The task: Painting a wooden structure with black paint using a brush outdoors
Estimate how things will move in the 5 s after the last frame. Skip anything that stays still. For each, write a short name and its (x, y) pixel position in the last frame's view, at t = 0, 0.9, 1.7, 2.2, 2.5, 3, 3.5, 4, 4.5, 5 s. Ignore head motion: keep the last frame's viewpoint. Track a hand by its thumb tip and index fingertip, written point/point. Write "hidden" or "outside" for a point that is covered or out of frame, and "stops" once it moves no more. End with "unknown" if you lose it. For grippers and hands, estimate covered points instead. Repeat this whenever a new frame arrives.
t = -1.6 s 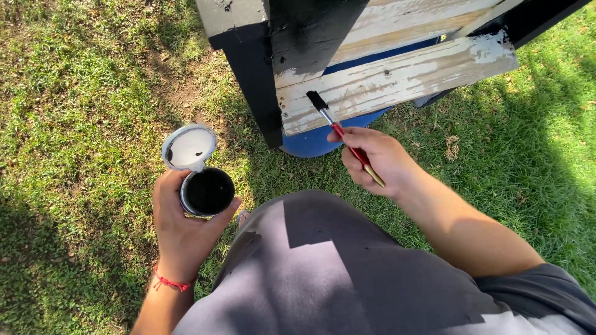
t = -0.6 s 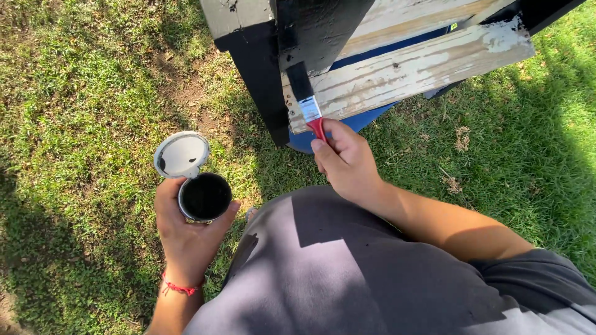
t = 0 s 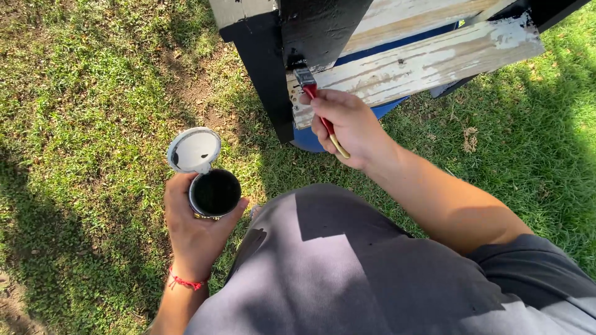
small black paint jar with white flip lid: (214, 193) (259, 187) (272, 191) (272, 186) (256, 174) (236, 178) (231, 181) (226, 186) stops
paintbrush with red and gold handle: (312, 95) (433, 236) (329, 201) (344, 177) (376, 128) (332, 106) (329, 108) (310, 113) (303, 112) (308, 116)
left hand: (245, 204)/(197, 178) (272, 188)/(246, 158) (279, 178)/(260, 158) (278, 180)/(260, 157) (275, 185)/(240, 150) (260, 187)/(223, 160) (257, 191)/(214, 165) (253, 196)/(209, 171) (255, 194)/(212, 169) (252, 195)/(207, 171)
right hand: (316, 105)/(302, 102) (480, 271)/(458, 265) (312, 208)/(315, 204) (346, 184)/(337, 176) (384, 140)/(377, 125) (327, 115)/(328, 102) (326, 116)/(320, 104) (309, 115)/(301, 107) (302, 112)/(294, 105) (303, 112)/(301, 110)

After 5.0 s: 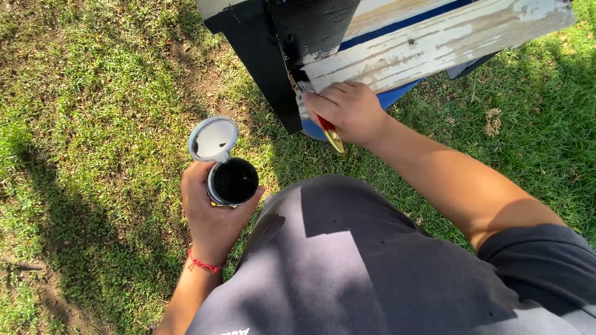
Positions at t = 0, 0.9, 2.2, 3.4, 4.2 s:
paintbrush with red and gold handle: (315, 106) (318, 103) (334, 89) (337, 81) (361, 67)
right hand: (309, 103)/(307, 100) (315, 99)/(312, 97) (327, 88)/(325, 92) (334, 82)/(332, 85) (347, 78)/(343, 78)

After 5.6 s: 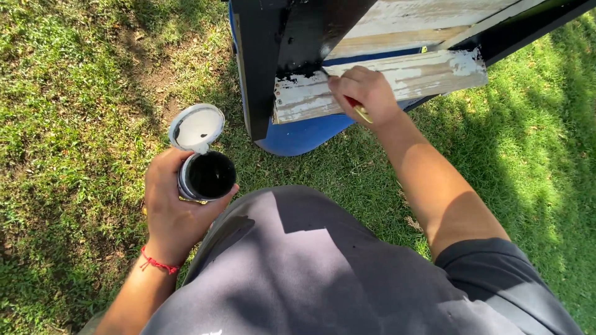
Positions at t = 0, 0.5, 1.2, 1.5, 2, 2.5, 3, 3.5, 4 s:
small black paint jar with white flip lid: (208, 176) (207, 169) (207, 170) (203, 170) (204, 165) (199, 159) (203, 157) (201, 160) (202, 165)
paintbrush with red and gold handle: (342, 91) (350, 92) (334, 99) (342, 108) (347, 98) (345, 108) (315, 98) (319, 101) (328, 95)
left hand: (232, 187)/(191, 155) (232, 182)/(193, 150) (231, 182)/(193, 149) (227, 182)/(188, 149) (229, 178)/(191, 143) (223, 175)/(185, 138) (227, 174)/(185, 133) (227, 174)/(184, 133) (229, 179)/(184, 142)
right hand: (331, 91)/(340, 106) (340, 92)/(343, 101) (326, 90)/(333, 106) (336, 110)/(340, 109) (337, 88)/(337, 91) (333, 100)/(332, 105) (309, 95)/(311, 95) (311, 102)/(312, 100) (318, 94)/(320, 93)

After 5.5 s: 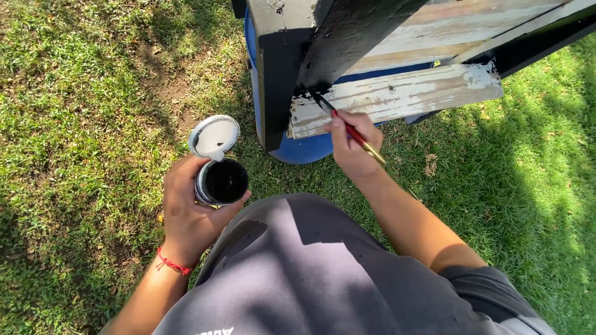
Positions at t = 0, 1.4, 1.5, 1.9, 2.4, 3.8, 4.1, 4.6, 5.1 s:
small black paint jar with white flip lid: (222, 181) (229, 186) (229, 186) (231, 189) (230, 188) (233, 190) (234, 191) (230, 191) (237, 189)
paintbrush with red and gold handle: (342, 123) (363, 105) (378, 99) (381, 103) (362, 114) (385, 120) (365, 102) (369, 125) (549, 109)
left hand: (248, 194)/(207, 159) (252, 198)/(214, 164) (252, 198)/(214, 166) (254, 201)/(215, 167) (254, 201)/(216, 169) (258, 201)/(222, 172) (257, 201)/(222, 173) (251, 204)/(216, 172) (257, 202)/(225, 169)
right hand: (337, 119)/(335, 116) (356, 103)/(349, 97) (368, 95)/(360, 87) (371, 98)/(363, 91) (356, 109)/(358, 107) (396, 111)/(376, 108) (360, 93)/(358, 96) (360, 124)/(359, 114) (510, 110)/(514, 94)

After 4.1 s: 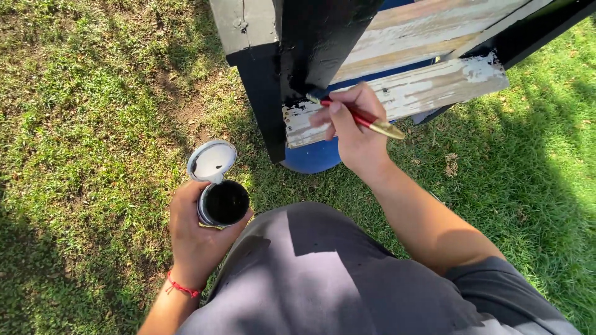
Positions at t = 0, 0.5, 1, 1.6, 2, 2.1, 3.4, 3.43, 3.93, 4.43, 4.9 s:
small black paint jar with white flip lid: (223, 204) (220, 205) (227, 202) (224, 206) (222, 207) (223, 208) (231, 204) (231, 204) (230, 201) (249, 208) (245, 218)
paintbrush with red and gold handle: (343, 109) (348, 131) (498, 100) (395, 136) (429, 134) (357, 144) outside (587, 58) outside outside outside
left hand: (247, 213)/(210, 187) (242, 216)/(205, 187) (248, 213)/(213, 183) (246, 216)/(210, 186) (243, 218)/(205, 188) (246, 219)/(207, 190) (251, 217)/(219, 183) (251, 217)/(219, 183) (252, 216)/(219, 184) (271, 223)/(237, 187) (272, 230)/(230, 195)
right hand: (336, 100)/(335, 103) (339, 131)/(336, 121) (459, 105)/(464, 88) (396, 133)/(397, 133) (413, 127)/(427, 144) (341, 136)/(334, 137) (584, 43)/outside (512, 72)/(534, 52) (516, 30)/(518, 5) outside outside

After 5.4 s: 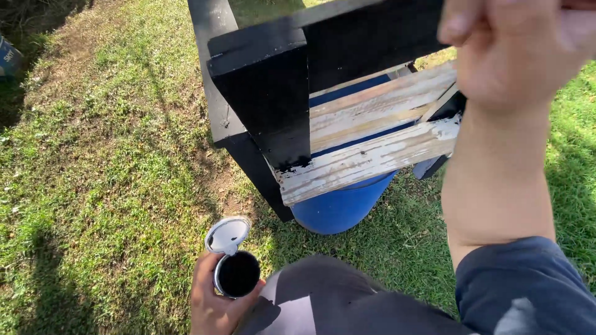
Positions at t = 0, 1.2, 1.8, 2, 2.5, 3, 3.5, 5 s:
small black paint jar with white flip lid: (237, 274) (315, 241) (342, 257) (334, 261) (283, 282) (261, 266) (250, 275) (242, 262)
paintbrush with red and gold handle: hidden (429, 237) (398, 245) (377, 254) (324, 272) (352, 197) (329, 174) (316, 175)
left hand: (260, 284)/(224, 252) (332, 240)/(304, 214) (338, 246)/(323, 237) (329, 251)/(315, 242) (289, 271)/(269, 260) (280, 266)/(246, 251) (281, 271)/(234, 265) (272, 259)/(225, 253)

